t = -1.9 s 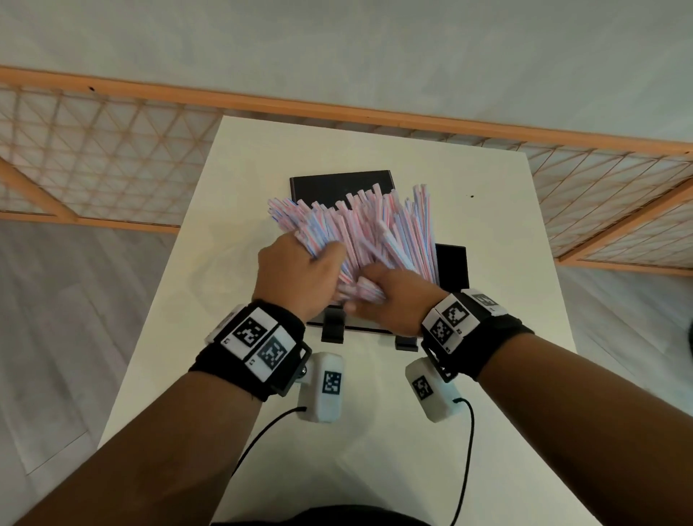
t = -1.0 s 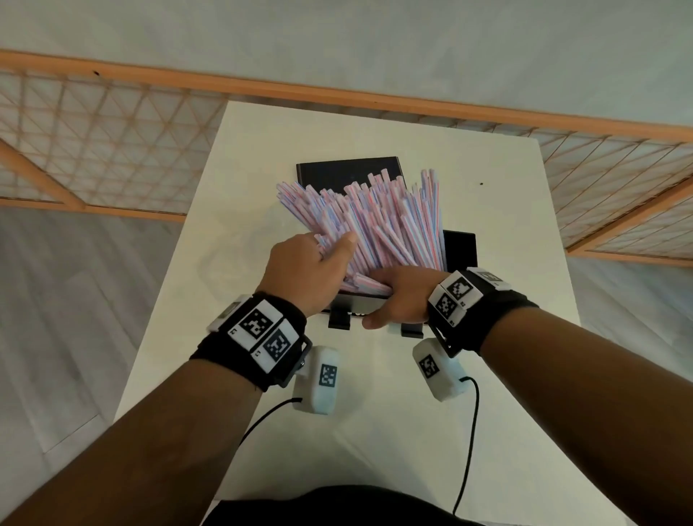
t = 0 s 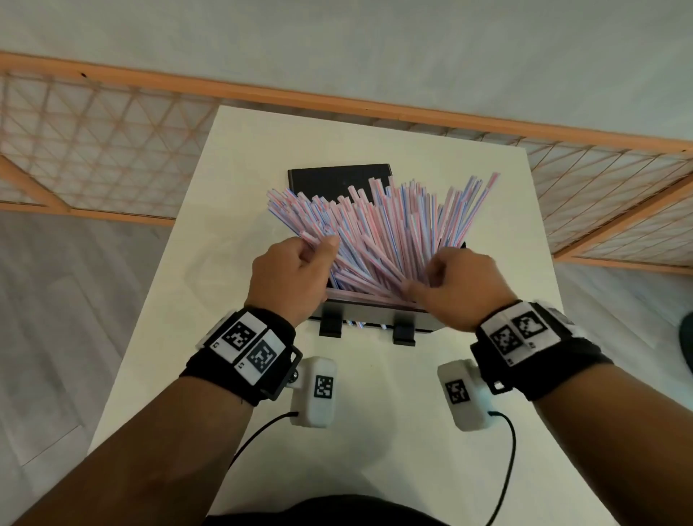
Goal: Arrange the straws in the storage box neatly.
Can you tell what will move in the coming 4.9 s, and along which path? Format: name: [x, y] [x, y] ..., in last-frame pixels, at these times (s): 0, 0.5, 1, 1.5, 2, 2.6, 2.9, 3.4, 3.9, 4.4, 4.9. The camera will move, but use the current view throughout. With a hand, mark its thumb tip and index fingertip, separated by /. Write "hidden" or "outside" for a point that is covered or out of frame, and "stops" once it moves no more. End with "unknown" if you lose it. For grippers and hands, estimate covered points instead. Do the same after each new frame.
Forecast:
large bundle of pink and blue striped straws: [374, 236] [352, 241] [339, 237] [339, 242] [344, 240] stops
left hand: [332, 232]/[323, 266] [345, 244]/[323, 272] [340, 240]/[321, 269] [343, 243]/[326, 270] [343, 246]/[327, 273] [341, 254]/[325, 278] [324, 227]/[303, 262] [322, 232]/[308, 263] [317, 235]/[306, 260] stops
right hand: [402, 282]/[432, 278] [396, 275]/[431, 249] [384, 274]/[391, 248] [395, 287]/[399, 263] [375, 261]/[385, 239] [390, 279]/[416, 279] [368, 286]/[393, 309] [365, 287]/[384, 290] [406, 279]/[432, 286] [425, 256]/[441, 266] [418, 272]/[428, 276]

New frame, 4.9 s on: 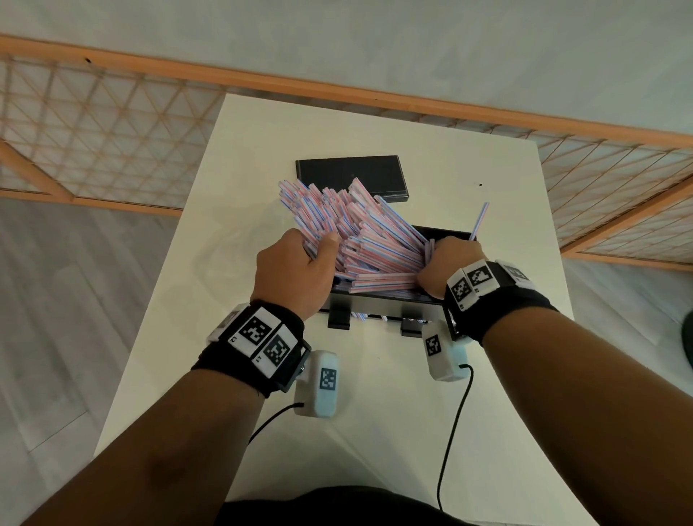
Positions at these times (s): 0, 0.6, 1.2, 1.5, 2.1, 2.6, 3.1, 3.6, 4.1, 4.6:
single striped straw: [479, 221] [479, 221] [479, 221] [475, 230] [469, 241] [408, 207] [426, 214] [416, 168] hidden hidden
left hand: [329, 228]/[317, 251] [327, 228]/[318, 248] [326, 229]/[316, 254] [325, 228]/[316, 253] [328, 227]/[315, 255] [328, 228]/[315, 256] [327, 228]/[316, 255] [328, 226]/[317, 256] [321, 228]/[307, 267] [330, 224]/[317, 260]
right hand: [428, 266]/[439, 270] [423, 246]/[434, 257] [407, 216]/[406, 218] [423, 237]/[425, 235] [462, 205]/[471, 216] [407, 220]/[409, 207] [435, 254]/[442, 255] [430, 208]/[429, 206] [417, 246]/[431, 242] [414, 286]/[420, 255]

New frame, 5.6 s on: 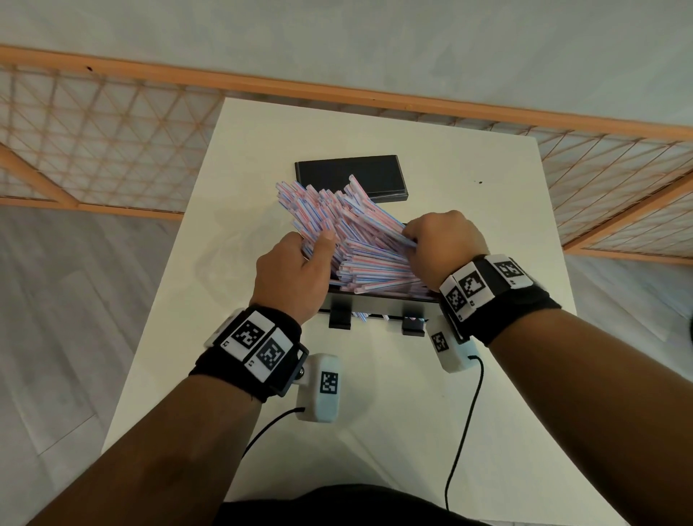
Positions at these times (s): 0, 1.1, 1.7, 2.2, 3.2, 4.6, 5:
large bundle of pink and blue striped straws: [352, 235] [346, 232] [343, 231] [336, 223] [354, 234] [337, 236] [337, 236]
left hand: [328, 226]/[320, 255] [314, 212]/[317, 257] [313, 193]/[285, 199] [336, 205]/[296, 209] [345, 221]/[296, 215] [297, 177]/[310, 199] [312, 184]/[307, 210]
right hand: [414, 249]/[409, 246] [383, 272]/[386, 248] [378, 279]/[384, 270] [349, 267]/[363, 250] [358, 290]/[397, 259] [380, 291]/[417, 252] [371, 282]/[404, 261]

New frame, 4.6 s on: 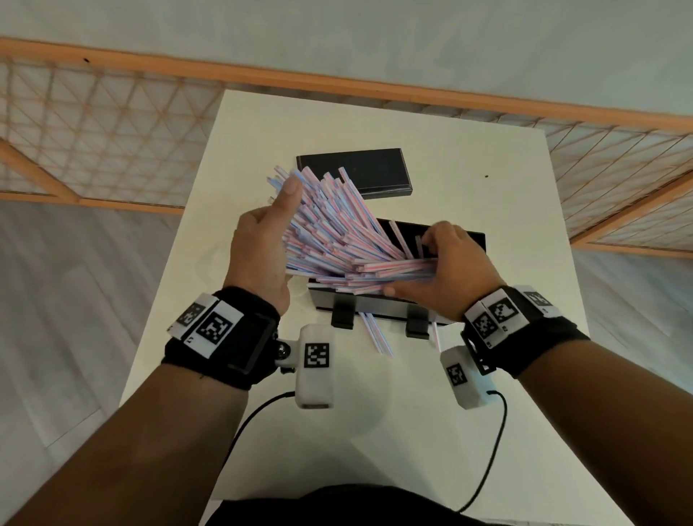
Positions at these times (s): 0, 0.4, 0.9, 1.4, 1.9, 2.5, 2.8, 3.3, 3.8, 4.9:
large bundle of pink and blue striped straws: [340, 233] [340, 234] [333, 230] [334, 230] [336, 229] [337, 229] [321, 223] [325, 223] [329, 224] [367, 244]
left hand: [298, 173]/[312, 195] [314, 180]/[309, 206] [274, 161]/[277, 195] [295, 182]/[293, 201] [268, 171]/[247, 177] [285, 172]/[244, 163] [395, 202]/[380, 179] [396, 205]/[387, 210] [376, 209]/[362, 234] [374, 210]/[364, 187]
right hand: [384, 290]/[422, 249] [375, 280]/[409, 258] [367, 284]/[413, 261] [400, 278]/[428, 256] [391, 259]/[401, 252] [393, 259]/[377, 234] [376, 258]/[367, 241] [364, 234]/[367, 247] [367, 250]/[374, 250] [406, 242]/[422, 202]

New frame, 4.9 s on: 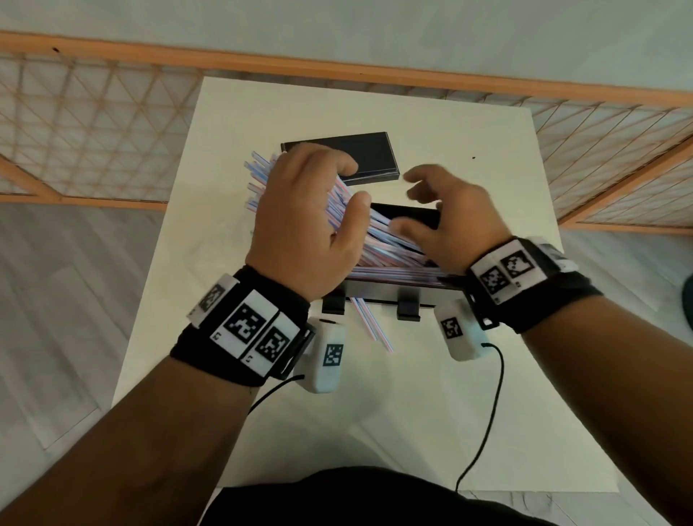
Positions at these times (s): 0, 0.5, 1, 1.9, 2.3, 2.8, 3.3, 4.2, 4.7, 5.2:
large bundle of pink and blue striped straws: [344, 222] [358, 229] [358, 229] [358, 229] [358, 229] [358, 229] [360, 236] [330, 208] [336, 210] [339, 211]
small bunch of striped straws: [371, 323] [371, 323] [374, 333] [377, 349] [388, 356] [381, 298] [371, 224] hidden hidden hidden
left hand: [355, 191]/[345, 168] [294, 156]/[216, 143] [382, 236]/[391, 221] [384, 280]/[385, 284] [390, 276]/[390, 280] [406, 264]/[390, 242] [372, 175]/[360, 201] [312, 185]/[312, 203] [335, 197]/[338, 205] [308, 182]/[254, 193]
right hand: [391, 225]/[406, 183] [364, 340]/[379, 330] [348, 312]/[364, 310] [363, 342]/[380, 341] [390, 388]/[406, 372] [396, 312]/[380, 315] [362, 245]/[392, 261] [360, 265]/[381, 244] [362, 258]/[378, 256] [373, 258]/[387, 238]

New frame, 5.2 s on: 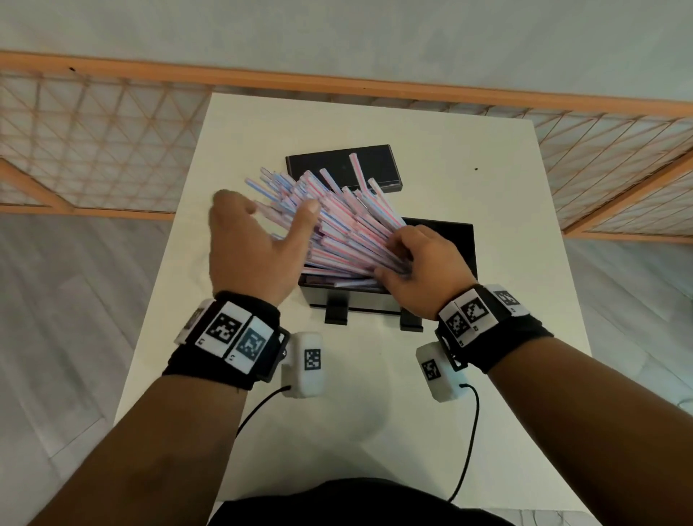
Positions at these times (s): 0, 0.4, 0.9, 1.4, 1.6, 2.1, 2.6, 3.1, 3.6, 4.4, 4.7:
large bundle of pink and blue striped straws: [340, 226] [340, 226] [338, 223] [343, 225] [343, 225] [344, 226] [346, 222] [347, 218] [352, 215] [365, 240] [369, 241]
left hand: [310, 197]/[258, 207] [331, 207]/[325, 245] [338, 213]/[320, 254] [332, 206]/[322, 216] [321, 200]/[308, 208] [321, 212]/[311, 214] [333, 219]/[300, 220] [326, 216]/[319, 235] [324, 201]/[326, 223] [340, 214]/[330, 207] [328, 212]/[276, 193]
right hand: [375, 271]/[389, 251] [359, 279]/[376, 273] [364, 276]/[377, 256] [366, 277]/[390, 273] [357, 278]/[384, 272] [343, 281]/[365, 281] [342, 280]/[373, 271] [335, 279]/[348, 263] [338, 273]/[364, 247] [383, 354]/[410, 352] [415, 358]/[464, 357]

